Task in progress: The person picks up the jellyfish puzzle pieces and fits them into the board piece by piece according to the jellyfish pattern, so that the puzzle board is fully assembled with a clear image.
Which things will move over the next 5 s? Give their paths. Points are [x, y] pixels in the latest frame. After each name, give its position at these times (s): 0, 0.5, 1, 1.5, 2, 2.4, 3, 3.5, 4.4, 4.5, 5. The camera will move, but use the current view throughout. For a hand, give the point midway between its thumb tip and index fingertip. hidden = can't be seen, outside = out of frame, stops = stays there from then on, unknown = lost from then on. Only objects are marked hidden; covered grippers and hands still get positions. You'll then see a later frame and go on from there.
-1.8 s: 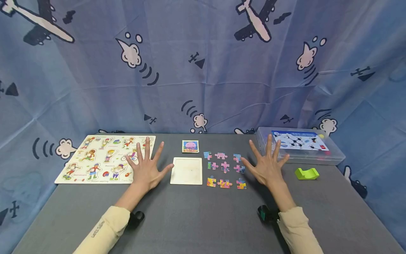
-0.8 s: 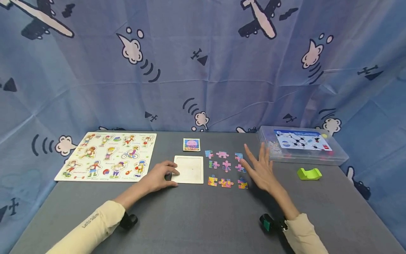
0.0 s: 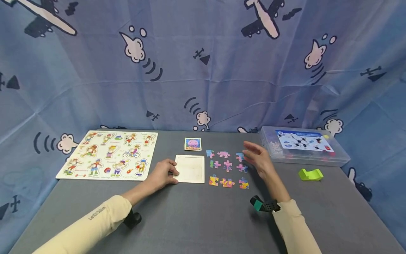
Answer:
right hand: [251, 147] [242, 147] [232, 149] [225, 149] [220, 151] [218, 150] [218, 150] stops

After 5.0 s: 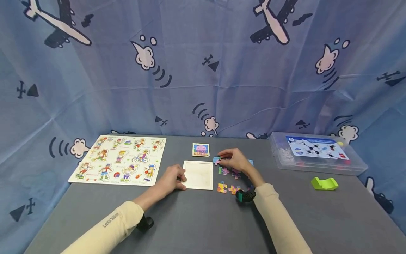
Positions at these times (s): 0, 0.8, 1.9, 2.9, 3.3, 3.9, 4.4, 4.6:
blue and pink corner puzzle piece: [217, 160] [216, 158] [213, 160] [205, 166] [199, 165] [192, 165] stops
right hand: [225, 158] [225, 157] [224, 159] [215, 164] [209, 163] [202, 164] stops

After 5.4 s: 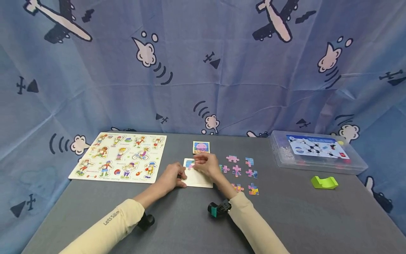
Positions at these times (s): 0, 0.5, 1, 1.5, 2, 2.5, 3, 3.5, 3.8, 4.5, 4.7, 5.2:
right hand: [201, 162] [213, 156] [231, 153] [245, 150] [245, 154] [242, 158] stops

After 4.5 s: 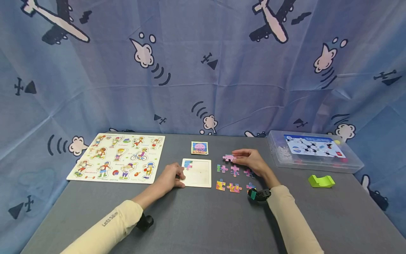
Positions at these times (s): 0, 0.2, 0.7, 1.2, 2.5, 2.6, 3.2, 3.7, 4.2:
pink edge puzzle piece: [229, 157] [229, 157] [228, 158] [224, 157] [209, 160] [208, 160] [202, 162] [199, 162] [197, 163]
right hand: [240, 157] [240, 156] [240, 157] [235, 157] [219, 159] [219, 159] [212, 161] [209, 161] [207, 162]

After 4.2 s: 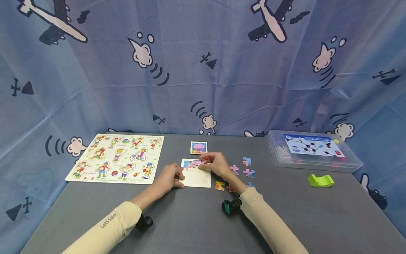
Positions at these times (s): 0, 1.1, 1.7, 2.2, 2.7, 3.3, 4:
right hand: [206, 162] [205, 163] [205, 163] [210, 159] [221, 154] [238, 151] [256, 154]

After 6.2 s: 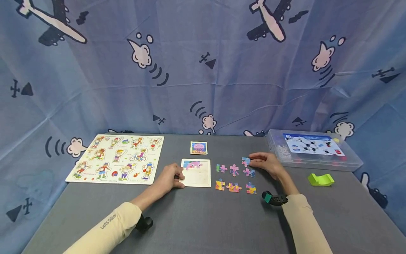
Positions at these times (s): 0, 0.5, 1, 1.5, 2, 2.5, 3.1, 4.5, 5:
blue and pink corner puzzle piece: [246, 161] [246, 161] [246, 160] [247, 159] [246, 158] [241, 159] [232, 161] [207, 163] [204, 164]
right hand: [257, 160] [255, 161] [256, 160] [256, 158] [256, 157] [252, 159] [243, 160] [218, 161] [213, 163]

